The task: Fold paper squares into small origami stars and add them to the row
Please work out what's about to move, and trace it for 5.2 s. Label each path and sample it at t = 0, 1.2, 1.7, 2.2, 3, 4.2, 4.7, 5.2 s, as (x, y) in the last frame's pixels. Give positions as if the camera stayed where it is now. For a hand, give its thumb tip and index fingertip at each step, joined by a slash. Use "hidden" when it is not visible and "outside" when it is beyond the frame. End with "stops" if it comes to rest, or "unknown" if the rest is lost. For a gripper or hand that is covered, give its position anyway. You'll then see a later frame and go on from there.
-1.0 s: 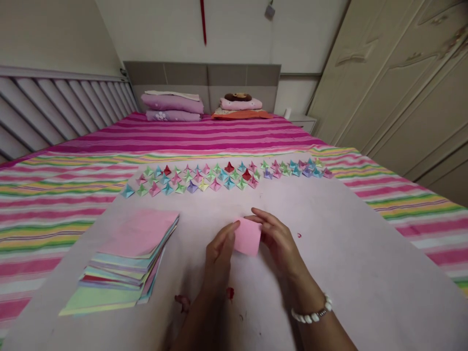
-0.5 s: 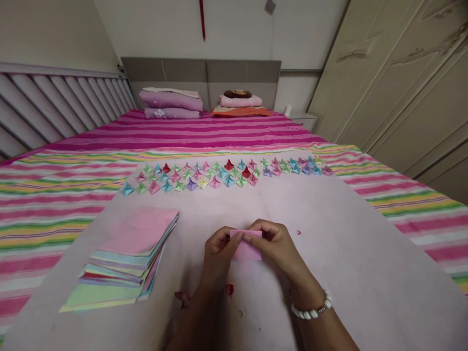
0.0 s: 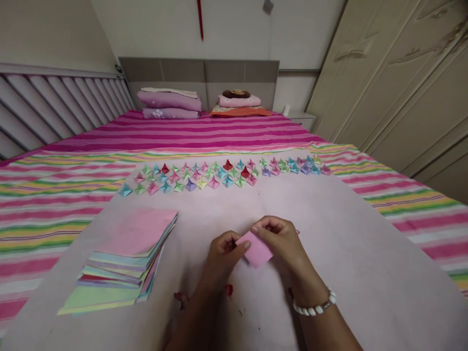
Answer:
folded pink paper square: (255, 249) (240, 226) (240, 226) (241, 225) (240, 228) (238, 225) (238, 229) (238, 225)
left hand: (250, 240)/(245, 248) (240, 231)/(240, 234) (239, 235)/(234, 224) (238, 235)/(233, 233) (238, 236)/(234, 219) (243, 238)/(241, 239) (240, 232)/(240, 231) (247, 234)/(245, 229)
right hand: (251, 226)/(255, 230) (245, 231)/(249, 235) (245, 231)/(246, 234) (246, 232)/(244, 232) (246, 234)/(245, 233) (246, 232)/(246, 236) (242, 231)/(246, 237) (243, 227)/(247, 236)

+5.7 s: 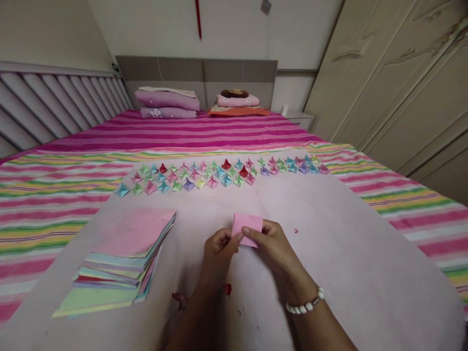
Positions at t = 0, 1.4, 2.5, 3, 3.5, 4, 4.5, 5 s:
folded pink paper square: (247, 228) (247, 250) (242, 230) (245, 238) (244, 234) (241, 235) (235, 234) (241, 229)
left hand: (244, 233)/(238, 245) (242, 242)/(238, 253) (241, 235)/(241, 235) (236, 235)/(240, 231) (240, 236)/(235, 237) (242, 235)/(229, 215) (248, 237)/(246, 236) (243, 233)/(238, 246)
right hand: (243, 228)/(244, 233) (249, 248)/(245, 231) (244, 234)/(250, 228) (247, 232)/(246, 227) (253, 232)/(243, 219) (244, 230)/(246, 234) (244, 231)/(245, 234) (244, 225)/(249, 233)

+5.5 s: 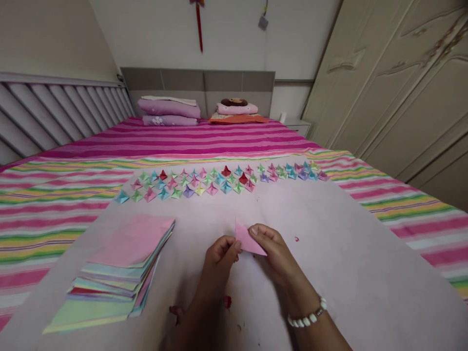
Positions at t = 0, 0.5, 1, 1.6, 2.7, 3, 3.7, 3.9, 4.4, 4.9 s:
folded pink paper square: (247, 241) (251, 243) (251, 244) (254, 251) (252, 256) (251, 256) (252, 256) (252, 257) (250, 256) (246, 248)
left hand: (240, 240)/(240, 251) (242, 243)/(239, 255) (241, 244)/(240, 256) (244, 248)/(240, 260) (244, 246)/(244, 260) (244, 247)/(244, 260) (245, 248)/(241, 261) (244, 247)/(241, 261) (244, 246)/(242, 258) (239, 240)/(240, 253)
right hand: (251, 228)/(251, 242) (251, 229)/(251, 244) (250, 232)/(248, 243) (252, 234)/(243, 239) (252, 234)/(245, 240) (252, 234)/(245, 238) (254, 231)/(248, 234) (256, 230)/(248, 234) (254, 234)/(252, 233) (251, 245)/(243, 227)

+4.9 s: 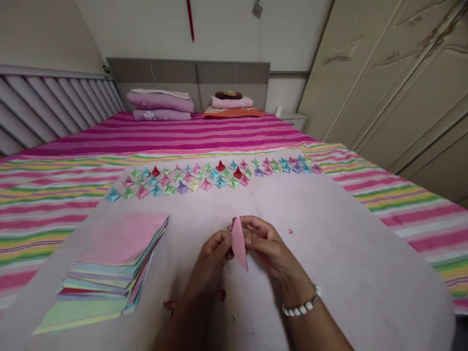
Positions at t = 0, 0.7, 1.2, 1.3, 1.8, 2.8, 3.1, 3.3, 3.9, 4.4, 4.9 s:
folded pink paper square: (238, 243) (238, 244) (240, 246) (240, 246) (241, 247) (236, 253) (233, 251) (238, 236) (243, 233) (238, 241) (238, 241)
left hand: (231, 235)/(234, 248) (232, 235)/(235, 245) (232, 234)/(237, 243) (232, 234)/(237, 242) (232, 234)/(236, 242) (237, 240)/(244, 249) (238, 241)/(241, 251) (224, 231)/(228, 232) (236, 239)/(238, 240) stops
right hand: (243, 239)/(236, 222) (243, 250)/(234, 219) (243, 238)/(233, 222) (243, 238)/(233, 224) (246, 239)/(235, 224) (241, 238)/(237, 233) (242, 239)/(240, 238) (247, 230)/(245, 230) (245, 228)/(241, 225) (243, 229)/(241, 230) (241, 230)/(238, 231)

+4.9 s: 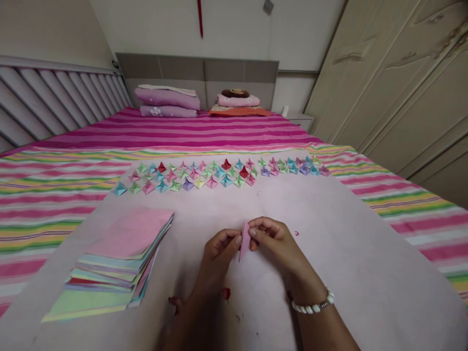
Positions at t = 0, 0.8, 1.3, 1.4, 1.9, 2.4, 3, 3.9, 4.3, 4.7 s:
folded pink paper square: (245, 240) (242, 237) (239, 233) (241, 233) (229, 231) (233, 230) (240, 237) (236, 230) (243, 242) (250, 239)
left hand: (243, 235)/(246, 238) (242, 236)/(242, 235) (239, 238)/(237, 230) (237, 240)/(235, 230) (226, 238)/(225, 228) (230, 235)/(230, 226) (235, 235)/(237, 224) (240, 234)/(237, 241) (254, 245)/(247, 252) (254, 245)/(253, 261)
right hand: (248, 229)/(245, 229) (245, 229)/(244, 225) (237, 239)/(238, 227) (233, 241)/(235, 226) (233, 237)/(233, 228) (240, 233)/(232, 230) (250, 234)/(241, 228) (239, 236)/(238, 229) (243, 232)/(248, 236) (250, 225)/(257, 232)

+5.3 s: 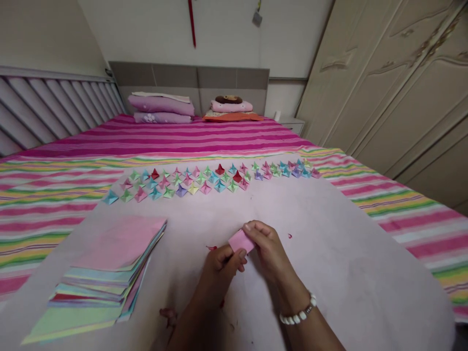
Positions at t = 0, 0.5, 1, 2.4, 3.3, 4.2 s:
folded pink paper square: (241, 243) (239, 239) (241, 244) (232, 242) stops
left hand: (245, 249)/(245, 264) (244, 248)/(244, 262) (241, 247)/(241, 264) (235, 240)/(237, 238) (229, 247)/(234, 242) (236, 241)/(233, 239)
right hand: (245, 224)/(247, 238) (246, 223)/(246, 241) (242, 231)/(247, 240) (236, 238)/(234, 232) (243, 242)/(241, 241) (235, 237)/(237, 243)

